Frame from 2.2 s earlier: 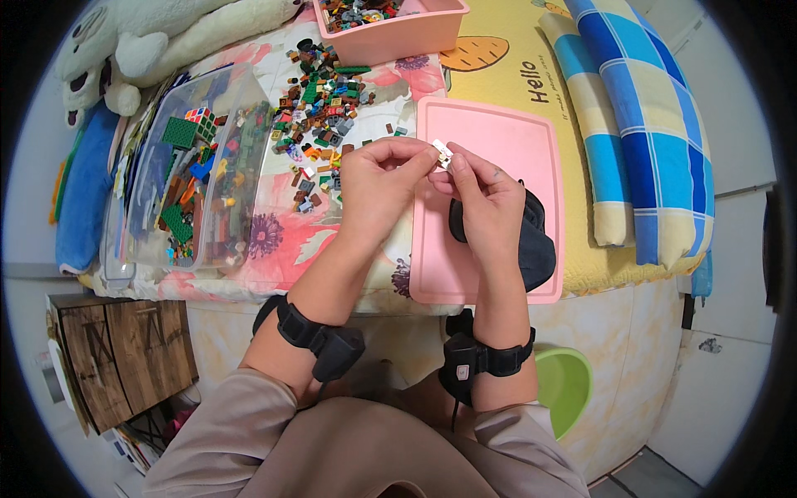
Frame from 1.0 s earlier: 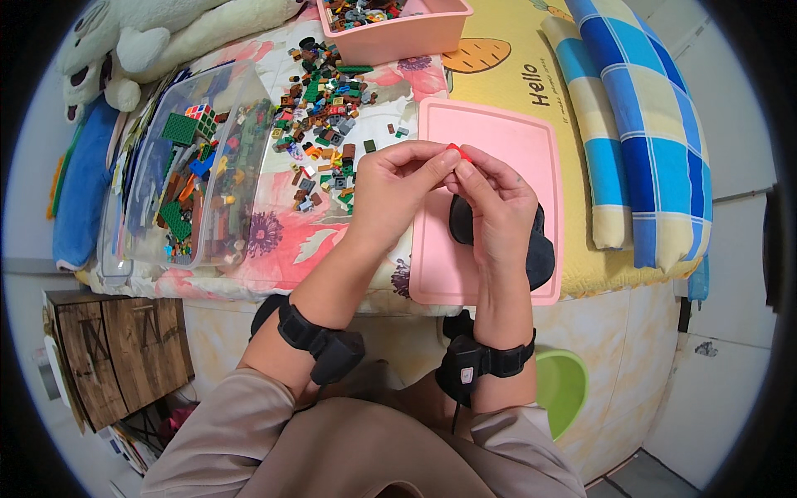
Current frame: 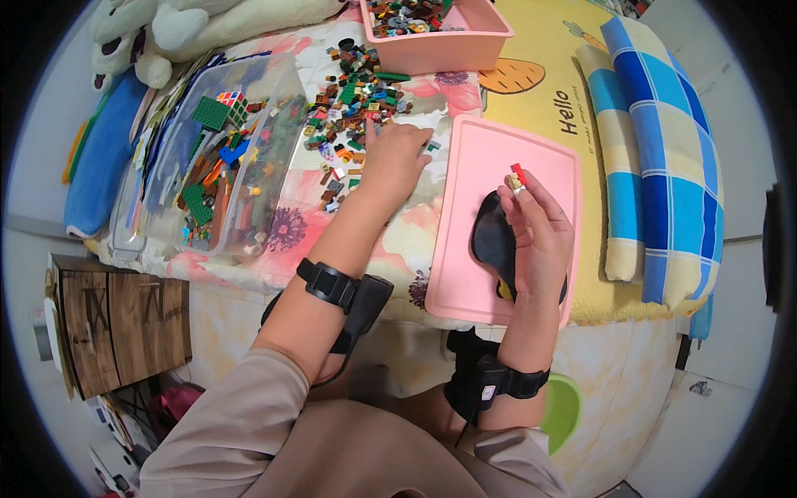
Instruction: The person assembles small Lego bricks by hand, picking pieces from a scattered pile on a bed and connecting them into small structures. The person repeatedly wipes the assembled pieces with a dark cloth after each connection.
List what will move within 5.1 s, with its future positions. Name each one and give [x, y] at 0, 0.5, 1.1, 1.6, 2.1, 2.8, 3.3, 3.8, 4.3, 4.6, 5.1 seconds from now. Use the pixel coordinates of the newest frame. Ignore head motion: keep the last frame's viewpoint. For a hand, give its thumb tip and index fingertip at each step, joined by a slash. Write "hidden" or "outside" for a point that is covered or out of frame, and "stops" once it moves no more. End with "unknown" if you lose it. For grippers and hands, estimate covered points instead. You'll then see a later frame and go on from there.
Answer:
red and tan Lego assembly: [517, 179] [505, 181] [494, 185] [500, 188] [512, 191] [555, 186] [517, 178] [498, 180] [497, 186] [496, 187] [513, 197]
small brown Lego piece: hidden hidden [487, 175] [491, 183] [499, 184] [554, 173] [513, 164] [492, 168] [491, 178] [491, 181] hidden
small green and grey Lego piece: [432, 146] [432, 146] [432, 146] [432, 146] [432, 146] [432, 146] [450, 133] [467, 151] [482, 171] [483, 174] [495, 187]
left hand: [423, 158]/[425, 139] [425, 146]/[425, 135] [476, 175]/[478, 157] [479, 183]/[483, 173] [489, 186]/[492, 172] [403, 140]/[406, 124] [446, 142]/[449, 132] [461, 156]/[471, 146] [474, 176]/[478, 157] [475, 179]/[478, 160] [481, 194]/[489, 174]
right hand: [523, 192]/[520, 173] [521, 190]/[509, 175] [507, 188]/[500, 177] [495, 192]/[499, 181] [500, 198]/[517, 184] [559, 187]/[560, 179] [519, 190]/[520, 174] [506, 191]/[502, 174] [503, 190]/[501, 179] [499, 189]/[502, 179] [494, 193]/[513, 181]

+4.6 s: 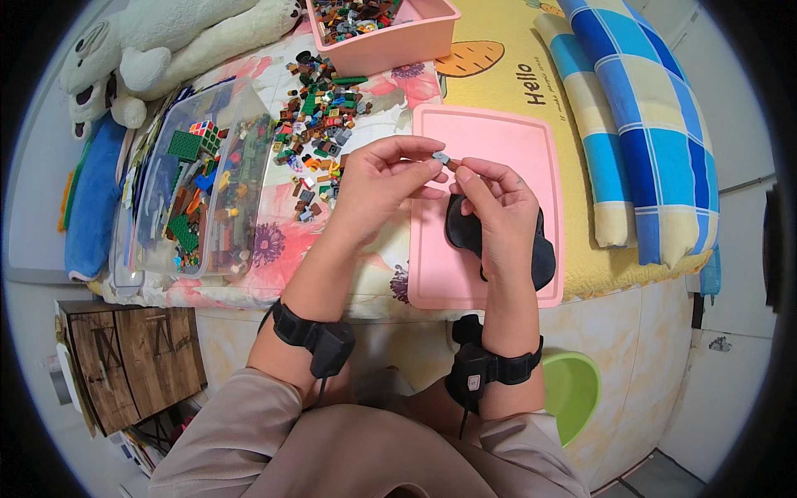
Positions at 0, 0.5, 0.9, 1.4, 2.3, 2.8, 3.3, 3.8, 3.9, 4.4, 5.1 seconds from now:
red and tan Lego assembly: [460, 169] [476, 176] [485, 185] [488, 201] [473, 172] [481, 179] [448, 169] [432, 144] [425, 139] [443, 159] [461, 159]
small brown Lego piece: [453, 164] hidden hidden hidden hidden hidden [443, 160] [432, 129] [424, 125] hidden hidden
small green and grey Lego piece: [441, 158] [453, 169] [459, 180] [456, 189] [451, 166] [457, 180] [439, 148] [426, 120] [419, 115] [444, 140] [458, 141]
dark cloth with yellow underside: [472, 235] [472, 235] [472, 235] [472, 235] [472, 235] [472, 235] [472, 235] [472, 235] [472, 235] [503, 216] [465, 237]
left hand: [436, 166]/[437, 146] [442, 179]/[448, 158] [441, 186]/[447, 161] [444, 194]/[447, 171] [448, 177]/[452, 157] [453, 185]/[454, 171] [432, 152]/[435, 137] [423, 146]/[441, 139] [414, 141]/[431, 132] [429, 149]/[447, 144] [451, 166]/[456, 152]
right hand: [462, 171]/[465, 161] [455, 175]/[474, 160] [460, 187]/[472, 168] [455, 202]/[470, 188] [467, 181]/[474, 143] [472, 180]/[493, 149] [457, 177]/[455, 157] [462, 210]/[486, 176] [484, 235]/[501, 194] [531, 181]/[545, 164] [482, 182]/[488, 174]

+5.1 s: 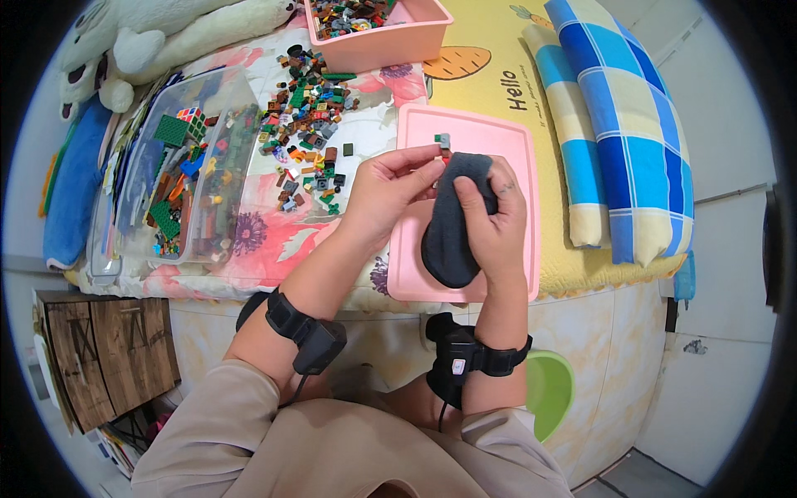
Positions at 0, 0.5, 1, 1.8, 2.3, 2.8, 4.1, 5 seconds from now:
red and tan Lego assembly: [445, 157] [463, 186] [427, 146] [441, 154] [438, 160] [445, 157] [443, 165] [427, 155]
small brown Lego piece: hidden hidden [430, 139] [447, 143] [440, 150] hidden [446, 157] hidden
small green and grey Lego piece: [442, 139] [468, 169] [427, 129] [450, 136] [444, 144] [456, 143] [452, 151] [419, 137]
dark cloth with yellow underside: [455, 220] [475, 210] [467, 229] [457, 249] [473, 238] [491, 233] [493, 231] [468, 241]
left hand: [435, 162]/[440, 149] [454, 193]/[461, 179] [425, 153]/[423, 139] [435, 170]/[432, 143] [435, 181]/[435, 143] [439, 181]/[442, 142] [438, 182]/[444, 157] [426, 160]/[424, 141]
right hand: [464, 179]/[470, 171] [482, 164]/[496, 167] [479, 180]/[485, 182] [461, 202]/[462, 194] [466, 196]/[464, 181] [469, 191]/[472, 168] [475, 193]/[477, 176] [464, 198]/[465, 180]

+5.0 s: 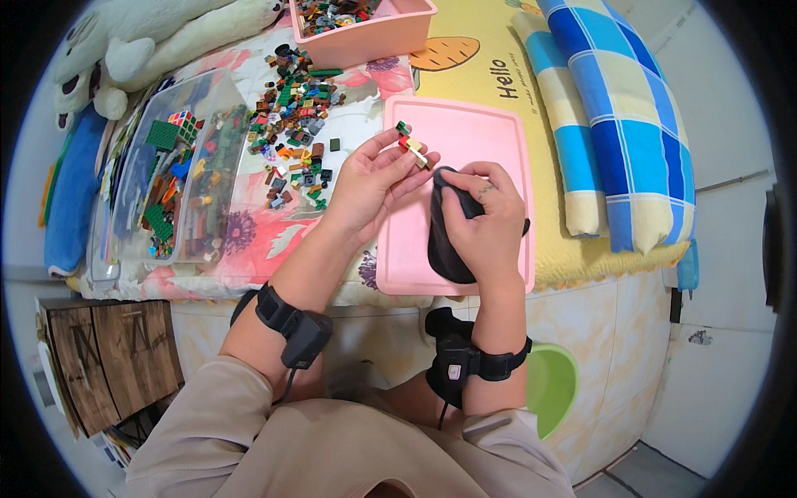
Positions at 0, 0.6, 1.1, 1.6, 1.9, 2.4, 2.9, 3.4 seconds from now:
red and tan Lego assembly: [412, 146] [420, 152] [424, 145] [404, 145] [430, 155] [422, 149] [415, 130] hidden
small green and grey Lego piece: [403, 128] [413, 132] [418, 124] [393, 127] [420, 134] [417, 126] [412, 107] hidden
dark cloth with yellow underside: [445, 228] [456, 216] [451, 231] [440, 226] [457, 211] [452, 230] [461, 233] [461, 225]
left hand: [412, 151]/[409, 132] [418, 155]/[421, 137] [418, 159]/[417, 123] [411, 148]/[412, 126] [425, 162]/[428, 141] [414, 154]/[426, 139] [398, 134]/[410, 117] [152, 179]/[153, 166]
right hand: [452, 188]/[451, 169] [465, 177]/[468, 158] [453, 188]/[452, 173] [451, 188]/[450, 167] [468, 177]/[471, 154] [436, 212]/[430, 195] [465, 188]/[463, 176] [464, 177]/[463, 165]

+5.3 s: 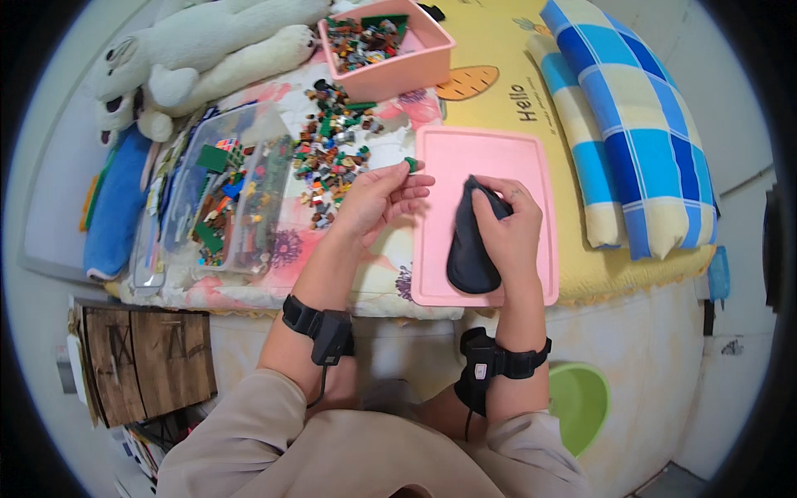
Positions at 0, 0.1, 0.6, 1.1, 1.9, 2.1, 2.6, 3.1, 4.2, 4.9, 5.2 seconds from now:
dark cloth with yellow underside: [471, 239] [467, 232] [480, 231] [474, 233] [456, 240] [511, 241] stops
green Lego brick: [411, 164] [438, 180] [460, 189] [452, 187] [413, 157] [378, 158] [312, 168] [308, 166] [441, 208] [434, 198] [430, 192]
grey Lego brick stack: hidden hidden hidden hidden hidden hidden hidden [357, 125] [462, 192] [460, 187] [445, 187]
left hand: [403, 164]/[417, 166] [432, 184]/[444, 180] [454, 199]/[463, 185] [451, 197]/[452, 189] [401, 157]/[414, 152] [362, 157]/[373, 148] [310, 174]/[317, 163] [305, 165]/[314, 160] [441, 220]/[441, 204] [436, 210]/[431, 189] [430, 201]/[432, 183]
right hand: [479, 196]/[480, 181] [474, 197]/[470, 179] [492, 196]/[492, 179] [491, 199]/[490, 184] [467, 181]/[473, 170] [424, 168]/[421, 157] [366, 136]/[357, 122] [359, 137]/[358, 122] [478, 183]/[469, 181] [444, 187]/[471, 178] [440, 191]/[461, 182]

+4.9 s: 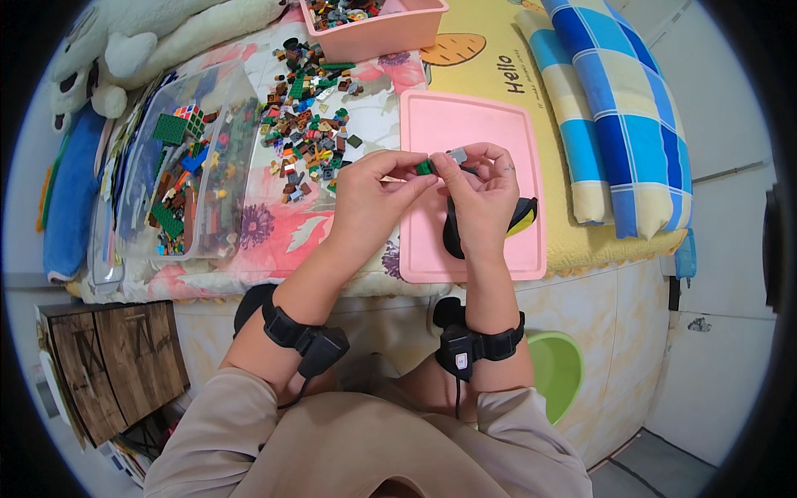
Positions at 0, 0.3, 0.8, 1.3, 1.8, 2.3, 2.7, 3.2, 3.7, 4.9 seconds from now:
dark cloth with yellow underside: [514, 218] [514, 218] [514, 218] [514, 218] [514, 218] [514, 218] [467, 203] [462, 181] [481, 192] [498, 176]
green Lego brick: [425, 167] [421, 160] [415, 148] [418, 146] [426, 161] [434, 174] [421, 160] [426, 163] [430, 166] [433, 181]
grey Lego brick stack: [456, 157] [440, 156] [434, 159] [435, 161] [438, 172] [449, 157] [416, 137] [431, 148] [429, 142] [435, 157]
left hand: [427, 181]/[421, 157] [421, 171]/[421, 150] [413, 163]/[413, 135] [417, 163]/[417, 137] [420, 169]/[421, 148] [424, 170]/[430, 158] [414, 158]/[416, 148] [430, 162]/[430, 149] [419, 157]/[430, 151] [426, 166]/[433, 158]
right hand: [440, 156]/[467, 148] [435, 160]/[457, 151] [432, 175]/[452, 147] [424, 188]/[438, 144] [427, 197]/[441, 152] [463, 147]/[445, 135] [469, 194]/[487, 158] [473, 192]/[472, 141] [489, 189]/[481, 159] [477, 180]/[484, 146]

